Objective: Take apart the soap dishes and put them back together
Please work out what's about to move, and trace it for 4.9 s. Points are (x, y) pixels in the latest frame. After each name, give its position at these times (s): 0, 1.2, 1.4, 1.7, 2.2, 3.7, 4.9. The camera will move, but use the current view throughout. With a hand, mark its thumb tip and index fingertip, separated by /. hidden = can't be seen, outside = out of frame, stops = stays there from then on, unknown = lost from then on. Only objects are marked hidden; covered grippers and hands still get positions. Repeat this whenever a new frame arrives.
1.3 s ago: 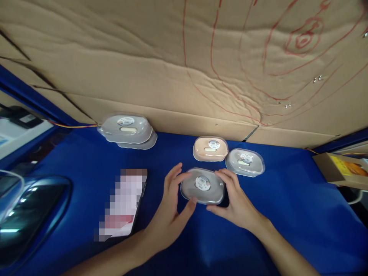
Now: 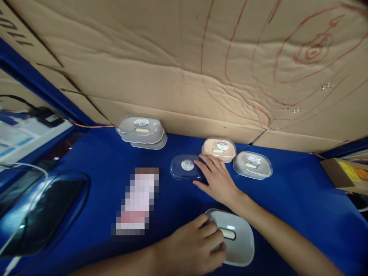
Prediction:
clear soap dish lid with sticker: (187, 167) (188, 154) stops
gray slotted soap tray: (230, 237) (234, 203) (247, 180) (194, 199) (189, 182) stops
cream soap dish base: (228, 235) (225, 223) (229, 243) (224, 258) (195, 231) (185, 219) (185, 219)
clear soap dish lid with sticker: (253, 163) (253, 163) (253, 163) (253, 163) (256, 164) (254, 166) (262, 158)
gray slotted soap tray: (252, 166) (252, 166) (252, 166) (252, 166) (255, 166) (245, 224) (263, 193)
cream soap dish base: (251, 166) (251, 166) (251, 166) (251, 166) hidden (244, 222) (253, 247)
left hand: (223, 259)/(223, 248) (218, 241)/(216, 188) (224, 270)/(226, 216) (208, 272)/(215, 243) (179, 247)/(186, 223) (246, 266)/(227, 203) outside/(242, 231)
right hand: (194, 181)/(193, 162) (245, 221)/(231, 191) (251, 201)/(244, 177) (196, 221)/(191, 194) (236, 179)/(236, 159) (254, 185)/(253, 163) (268, 212)/(259, 188)

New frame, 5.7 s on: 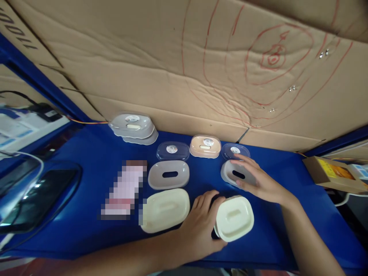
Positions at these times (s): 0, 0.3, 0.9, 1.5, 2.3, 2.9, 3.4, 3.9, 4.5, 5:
gray slotted soap tray: (238, 175) (236, 175) (246, 174) stops
cream soap dish base: (234, 218) (234, 211) (249, 200) stops
clear soap dish lid with sticker: (206, 145) (206, 145) (205, 144) (212, 170) (206, 149) (206, 146) stops
peach slotted soap tray: (205, 147) (205, 147) (204, 146) (211, 177) (218, 206) (210, 194) (205, 167) (209, 165) stops
cream soap dish base: (205, 148) (205, 148) (204, 147) (207, 169) (215, 225) (208, 213) (215, 209) (206, 203) (195, 200) (201, 195)
left hand: (221, 242)/(226, 199) (214, 236)/(229, 209) (185, 227)/(191, 226) (213, 214)/(201, 175) (217, 235)/(225, 200) (216, 219)/(220, 192) (216, 232)/(221, 197) (215, 228)/(217, 202) (221, 253)/(228, 221) (223, 256)/(227, 247)
right hand: (236, 180)/(230, 161) (229, 176)/(220, 165) (210, 159)/(206, 134) (221, 192)/(211, 159) (205, 160)/(205, 142) (218, 213)/(197, 183) (205, 182)/(197, 156) (212, 225)/(195, 193) (199, 216)/(188, 191) (209, 205)/(194, 187)

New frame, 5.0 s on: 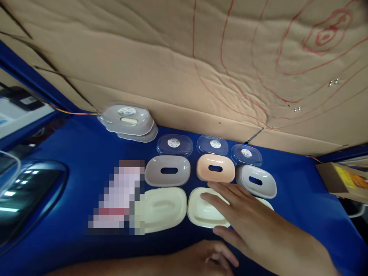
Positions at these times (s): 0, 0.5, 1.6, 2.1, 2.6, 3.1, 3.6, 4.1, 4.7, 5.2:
clear soap dish lid with sticker: (175, 145) (175, 145) (175, 145) (175, 145) (175, 145) (175, 145) (180, 145) (180, 160) (177, 197) (177, 197)
gray slotted soap tray: (167, 171) (167, 171) (174, 172) (169, 212) (174, 207) (176, 201) (175, 204) (175, 204) (175, 204) (180, 202)
cream soap dish base: (160, 209) (160, 209) (160, 209) (160, 209) (160, 209) (160, 209) (160, 209) (160, 209) (160, 209) (180, 205)
cream soap dish base: (208, 207) (220, 207) stops
left hand: outside/(237, 268) outside/(221, 264) (177, 183)/(179, 158) (171, 226)/(175, 193) (176, 223)/(182, 196) (177, 214)/(185, 196) (180, 165)/(183, 146) (185, 177)/(184, 151) (176, 213)/(182, 188) (180, 213)/(189, 190)
right hand: (218, 223)/(201, 199) (237, 229)/(226, 223) (195, 270)/(178, 258) (193, 256)/(188, 242) (195, 250)/(190, 242) (195, 250)/(190, 240) (196, 252)/(185, 239) (197, 253)/(186, 237) stops

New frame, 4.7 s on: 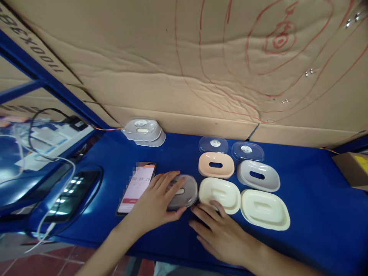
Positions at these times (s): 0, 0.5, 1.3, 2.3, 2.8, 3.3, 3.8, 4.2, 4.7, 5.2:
clear soap dish lid with sticker: (182, 190) (182, 189) (179, 174) (179, 146) stops
gray slotted soap tray: (180, 192) (182, 192) (179, 177) (179, 148) stops
cream soap dish base: (180, 192) (181, 193) (179, 179) (180, 149) stops
clear soap dish lid with sticker: (213, 145) (213, 145) (213, 145) (213, 145) (213, 145) (213, 145) (213, 145) (213, 145) (212, 144) (219, 158)
peach slotted soap tray: (216, 165) (216, 165) (216, 165) (216, 165) (217, 164) (203, 180) (196, 180) (199, 184) stops
cream soap dish base: (220, 195) (220, 195) (220, 195) (214, 193) (203, 188) (198, 179) (192, 177) (194, 182) stops
left hand: (181, 203)/(185, 181) (185, 202)/(190, 183) (181, 185)/(186, 170) (206, 218)/(212, 182) (194, 197)/(195, 168) (183, 167)/(192, 163) (190, 175)/(189, 167) (192, 183)/(197, 168) (188, 172)/(196, 170) (186, 170)/(195, 170)
right hand: (198, 238)/(191, 223) (198, 236)/(191, 223) (198, 237)/(190, 223) (226, 198)/(216, 189) (230, 176)/(224, 168) (217, 201)/(209, 193) (212, 201)/(203, 189) (205, 176)/(199, 159) (212, 154)/(211, 143) (216, 168)/(215, 150)

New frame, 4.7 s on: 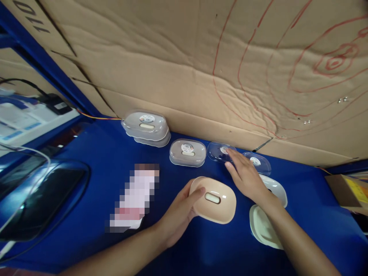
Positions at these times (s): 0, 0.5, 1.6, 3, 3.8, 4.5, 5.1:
clear soap dish lid with sticker: (256, 163) (256, 163) (256, 163) (256, 163) (256, 163) (256, 163) (254, 177)
gray slotted soap tray: (273, 191) (273, 191) (273, 191) (273, 191) (262, 191) (219, 207) (219, 207)
cream soap dish base: (265, 227) (265, 227) (265, 227) (229, 198) (213, 207) (217, 206) (217, 206)
clear soap dish lid with sticker: (222, 152) (227, 168) (210, 193) (224, 163) stops
peach slotted soap tray: (213, 199) (210, 198) (210, 194) (224, 166) stops
cream soap dish base: (212, 198) (209, 197) (210, 194) (223, 165) stops
left hand: (206, 185)/(210, 182) (200, 182)/(206, 181) (198, 178)/(212, 179) (211, 196)/(213, 188) (206, 193)/(216, 194) (209, 192)/(217, 196) (206, 190)/(216, 193)
right hand: (228, 165)/(224, 152) (226, 178)/(227, 160) (218, 211)/(208, 184) (229, 219)/(218, 217) (256, 202)/(255, 192) (228, 233)/(220, 210) (249, 185)/(256, 167)

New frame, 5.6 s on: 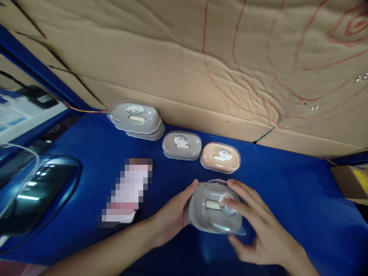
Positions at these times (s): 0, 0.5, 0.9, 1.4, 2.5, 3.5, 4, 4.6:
clear soap dish lid with sticker: (182, 143) (182, 143) (182, 143) (182, 143) (181, 168) (190, 171) (187, 169) (185, 171)
gray slotted soap tray: (182, 146) (182, 146) (182, 146) (182, 146) (181, 171) (197, 201) (200, 206) (199, 216)
cream soap dish base: (182, 146) (182, 146) (182, 146) (182, 146) (182, 171) (197, 199) (199, 204) (209, 233)
clear soap dish lid with sticker: (219, 206) (216, 210) (213, 207) hidden (255, 161) (260, 161) stops
gray slotted soap tray: (213, 206) (212, 208) (211, 209) hidden (254, 163) (259, 164) stops
cream soap dish base: (213, 205) (212, 206) (210, 206) hidden (254, 164) stops
left hand: (199, 180)/(216, 191) (200, 181)/(215, 191) (197, 179)/(215, 191) (197, 185)/(200, 171) (187, 183)/(189, 172) (193, 187)/(191, 166) (198, 199)/(201, 173) (197, 232)/(200, 195)
right hand: (235, 231)/(225, 201) (229, 234)/(216, 206) (215, 241)/(213, 203) unknown

